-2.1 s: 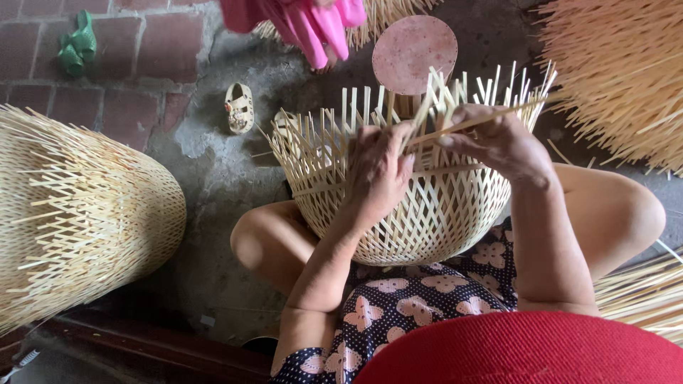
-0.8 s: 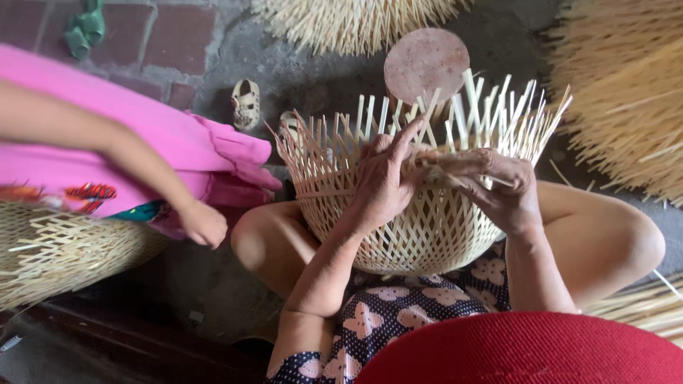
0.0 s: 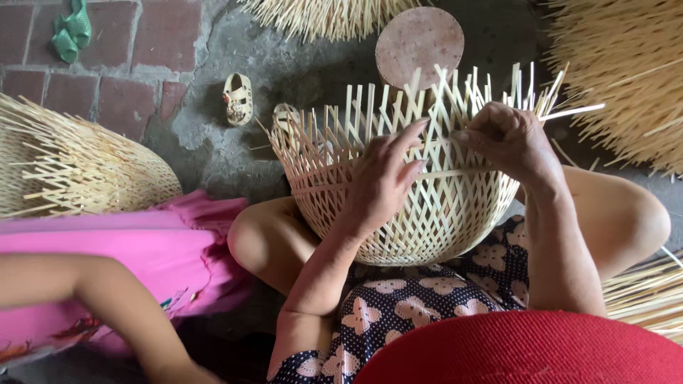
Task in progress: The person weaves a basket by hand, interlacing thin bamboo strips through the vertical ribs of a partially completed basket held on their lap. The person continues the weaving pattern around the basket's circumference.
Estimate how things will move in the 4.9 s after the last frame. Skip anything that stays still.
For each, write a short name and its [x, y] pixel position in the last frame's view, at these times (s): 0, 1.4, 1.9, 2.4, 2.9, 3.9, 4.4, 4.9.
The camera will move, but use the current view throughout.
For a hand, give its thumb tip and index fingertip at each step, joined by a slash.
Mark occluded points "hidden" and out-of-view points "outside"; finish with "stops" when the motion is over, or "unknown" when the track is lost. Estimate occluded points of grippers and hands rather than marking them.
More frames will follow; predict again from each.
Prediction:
long thin bamboo strip: [502, 128] [488, 133] [493, 129] [502, 138] [539, 118] [539, 121] [515, 125] [539, 123]
left hand: [425, 161]/[416, 122] [430, 157]/[428, 110] [433, 153]/[434, 138] [425, 156]/[428, 128] [428, 162]/[425, 113] [427, 172]/[426, 146] [431, 174]/[430, 160] [430, 172]/[435, 153]
right hand: [462, 138]/[472, 140] [467, 140]/[460, 141] [472, 146]/[473, 137] [439, 138]/[446, 134] [478, 136]/[490, 125] [469, 129]/[484, 128] [439, 130]/[441, 131] [428, 133]/[428, 110]

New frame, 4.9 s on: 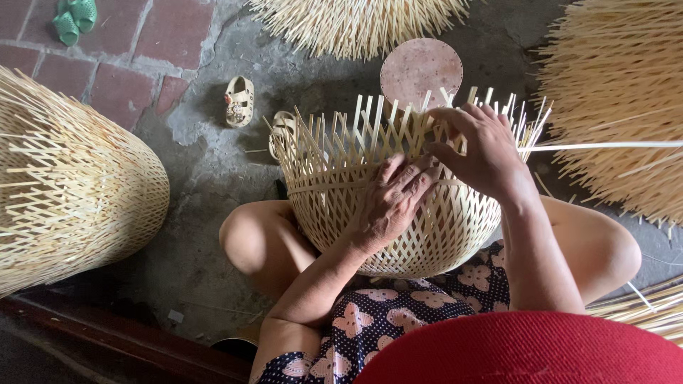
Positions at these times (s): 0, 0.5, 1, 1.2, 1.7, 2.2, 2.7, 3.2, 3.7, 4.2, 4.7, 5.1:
partly woven bamboo basket: [401, 195] [398, 193] [396, 191] [399, 193] [399, 196] [396, 195] [390, 197] [395, 193] [396, 188] [412, 183] [429, 194] [430, 192]
long thin bamboo strip: [534, 148] [530, 146] [515, 148] [518, 148] [522, 144] [510, 145] [505, 147] [510, 146] [530, 133] [489, 150] [555, 153] [537, 150]
left hand: [428, 185]/[435, 166] [426, 183]/[437, 170] [431, 184]/[433, 172] [433, 185]/[432, 173] [415, 194]/[414, 179] [424, 196]/[419, 180] [422, 192]/[422, 177] [422, 190]/[426, 174] [417, 187]/[413, 175] [405, 186]/[399, 165] [450, 183]/[456, 147] [452, 177]/[458, 146]
right hand: [430, 147]/[431, 126] [428, 147]/[431, 136] [420, 145]/[419, 131] [416, 149]/[428, 109] [409, 156]/[409, 143] [400, 156]/[403, 137] [397, 157]/[401, 144] [393, 146]/[395, 144] [442, 134]/[452, 122] [484, 146]/[486, 152] [509, 155]/[522, 158] [467, 167]/[471, 151]

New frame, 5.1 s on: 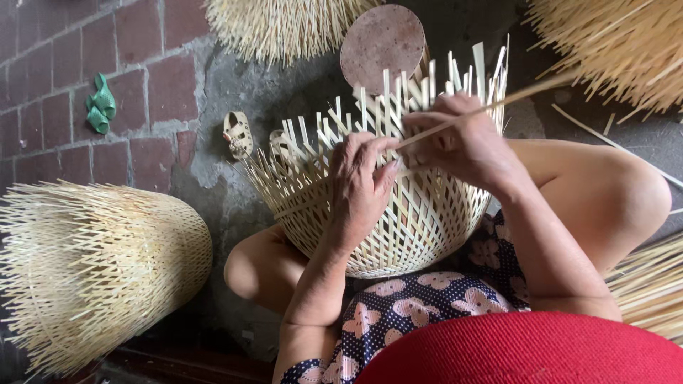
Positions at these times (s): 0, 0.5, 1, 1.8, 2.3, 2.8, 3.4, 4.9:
long thin bamboo strip: [480, 110] [493, 111] [508, 100] [490, 114] [497, 106] [466, 124] [482, 100] [468, 103]
left hand: [403, 164]/[391, 136] [406, 158]/[383, 106] [409, 158]/[406, 132] [409, 161]/[392, 112] [407, 163]/[388, 110] [393, 146]/[365, 108] [383, 182]/[361, 158] [293, 189]/[297, 184]
right hand: [416, 148]/[412, 133] [425, 141]/[425, 140] [443, 140]/[439, 136] [443, 128]/[444, 122] [454, 148]/[448, 140] [443, 126]/[451, 133] [536, 106]/[525, 109] [488, 108]/[478, 121]

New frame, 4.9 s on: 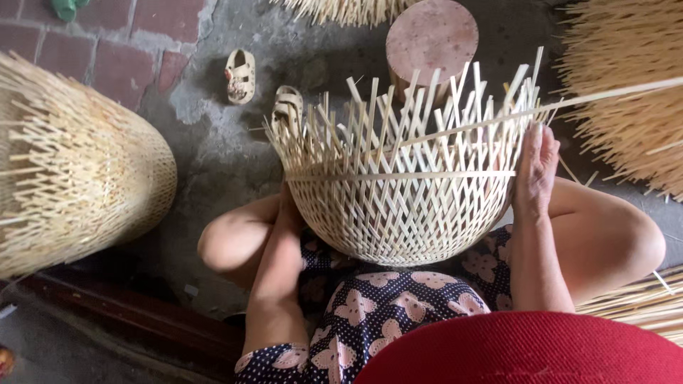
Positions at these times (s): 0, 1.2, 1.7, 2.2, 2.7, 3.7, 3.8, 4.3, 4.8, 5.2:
partly woven bamboo basket: [401, 181] [407, 183] [413, 188] [411, 189] [411, 189] [414, 189] [416, 189] [417, 192] [419, 188] [420, 183]
long thin bamboo strip: [518, 114] [513, 130] [483, 137] [496, 147] [524, 116] [466, 160] [502, 144] [489, 149] [514, 142] [498, 155]
left hand: [306, 151]/[308, 148] [411, 170]/[398, 142] [414, 173]/[408, 142] [413, 175]/[406, 148] [419, 170]/[411, 120] [426, 164]/[416, 123] [426, 165]/[412, 120] [431, 179]/[403, 112] [429, 163]/[426, 123] [431, 160]/[425, 114]
right hand: [537, 124]/[519, 134] [469, 152]/[478, 123] [442, 156]/[447, 138] [454, 144]/[447, 146] [440, 156]/[443, 146] [434, 143]/[437, 137] [454, 142]/[456, 142] [462, 148]/[487, 146] [470, 149]/[484, 153] [486, 161]/[505, 139]

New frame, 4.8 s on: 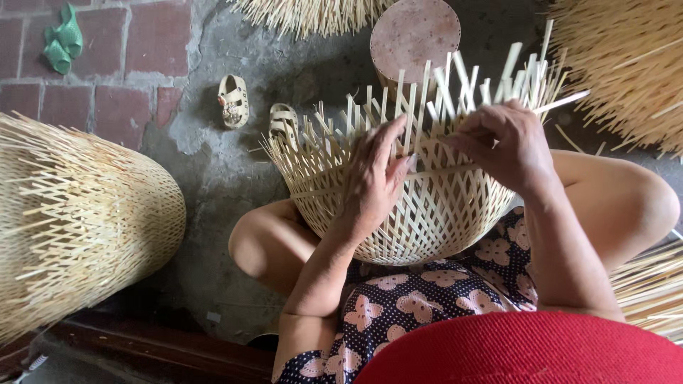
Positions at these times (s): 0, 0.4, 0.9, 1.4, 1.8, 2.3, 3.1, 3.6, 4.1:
long thin bamboo strip: [491, 124] [476, 139] [486, 127] [497, 121] [505, 137] [499, 129] [465, 139] [467, 140] [499, 134]
left hand: [412, 156]/[401, 117] [413, 153]/[399, 108] [418, 158]/[410, 123] [423, 160]/[418, 129] [426, 157]/[424, 137] [425, 165]/[419, 125] [369, 166]/[342, 142] [386, 169]/[361, 140] [399, 174]/[388, 152]
right hand: [450, 137]/[464, 138] [466, 146]/[482, 123] [447, 143]/[447, 137] [450, 143]/[447, 139] [448, 138]/[452, 128] [481, 147]/[478, 147] [457, 135]/[468, 136] [463, 137]/[472, 135] [465, 138]/[483, 128]

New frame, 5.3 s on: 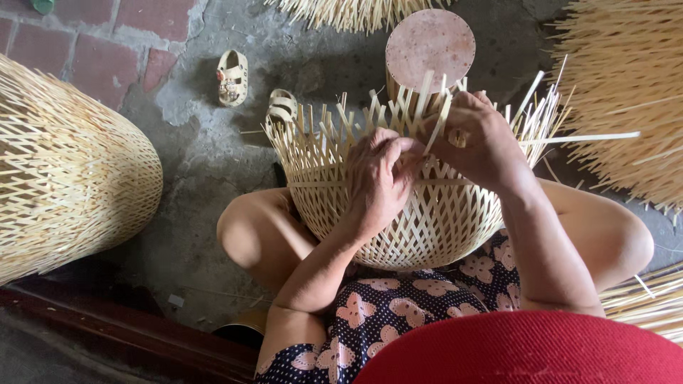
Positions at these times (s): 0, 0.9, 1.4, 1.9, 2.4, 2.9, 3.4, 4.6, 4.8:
long thin bamboo strip: [523, 142] [528, 146] [520, 145] [511, 146] [504, 149] [506, 146] [511, 142] [512, 132] [482, 136]
left hand: [419, 162]/[413, 146] [415, 156]/[387, 107] [415, 157]/[375, 107] [411, 160]/[372, 115] [368, 160]/[341, 139] [394, 171]/[358, 147] [388, 167]/[356, 144] [295, 153]/[305, 149] [297, 150]/[307, 148]
right hand: [428, 140]/[427, 133] [418, 145]/[428, 130] [409, 147]/[430, 135] [402, 146]/[410, 132] [403, 138]/[422, 98] [393, 149]/[403, 135] [479, 139]/[488, 118] [545, 129]/[532, 130] [549, 130]/[527, 136]

